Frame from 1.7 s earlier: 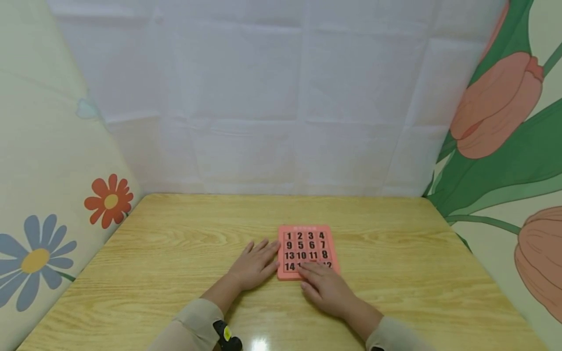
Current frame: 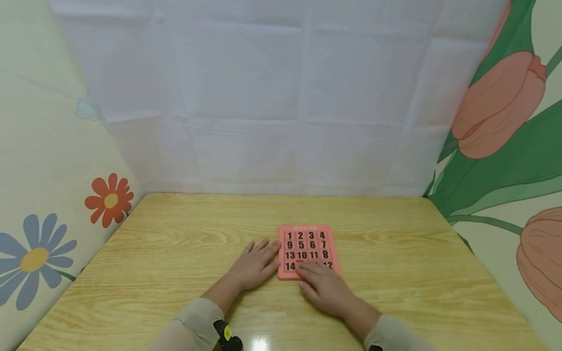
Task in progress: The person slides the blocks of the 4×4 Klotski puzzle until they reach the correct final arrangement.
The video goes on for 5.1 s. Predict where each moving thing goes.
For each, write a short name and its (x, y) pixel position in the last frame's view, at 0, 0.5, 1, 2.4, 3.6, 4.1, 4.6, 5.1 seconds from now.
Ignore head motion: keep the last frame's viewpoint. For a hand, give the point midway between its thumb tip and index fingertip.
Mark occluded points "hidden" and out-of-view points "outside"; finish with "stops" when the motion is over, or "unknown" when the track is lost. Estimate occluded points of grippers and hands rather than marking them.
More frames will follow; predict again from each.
right hand: (279, 274) (269, 274) (277, 274) (271, 263) (274, 270) (274, 256) (270, 253) (270, 258)

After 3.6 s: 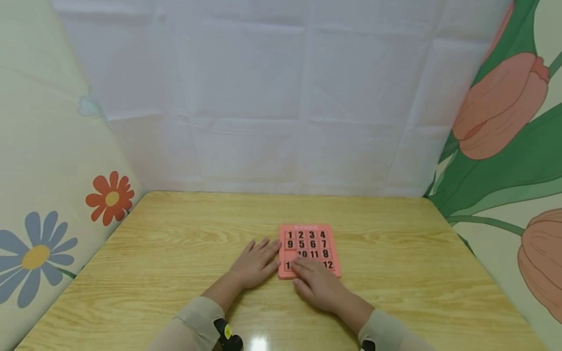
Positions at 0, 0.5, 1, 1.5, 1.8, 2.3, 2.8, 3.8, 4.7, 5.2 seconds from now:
right hand: (274, 270) (274, 255) (270, 252) (270, 257) (270, 260) unknown

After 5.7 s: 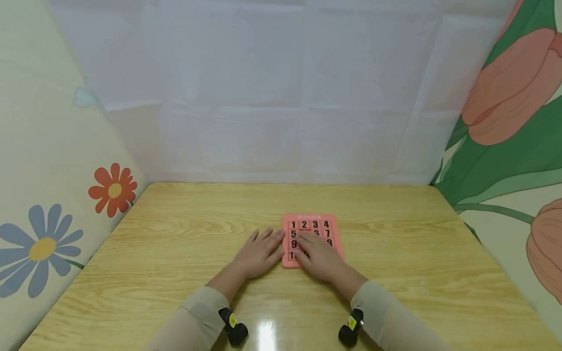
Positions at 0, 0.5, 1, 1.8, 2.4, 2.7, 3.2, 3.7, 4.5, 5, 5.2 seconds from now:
pink number 6 tile: (316, 234) (316, 234) (311, 235) (305, 234) stops
right hand: (277, 242) (290, 241) (285, 242) (279, 242) (294, 240) (302, 240) (304, 240) (296, 241) (302, 243) (308, 250) (308, 249)

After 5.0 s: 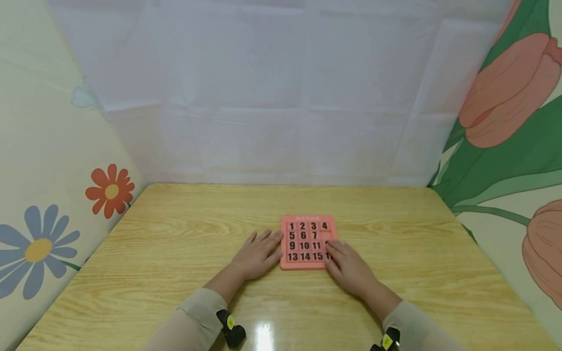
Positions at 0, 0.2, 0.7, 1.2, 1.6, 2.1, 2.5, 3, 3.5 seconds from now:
right hand: (306, 252) (306, 251) (304, 244) (303, 241) (305, 245) (308, 261) stops

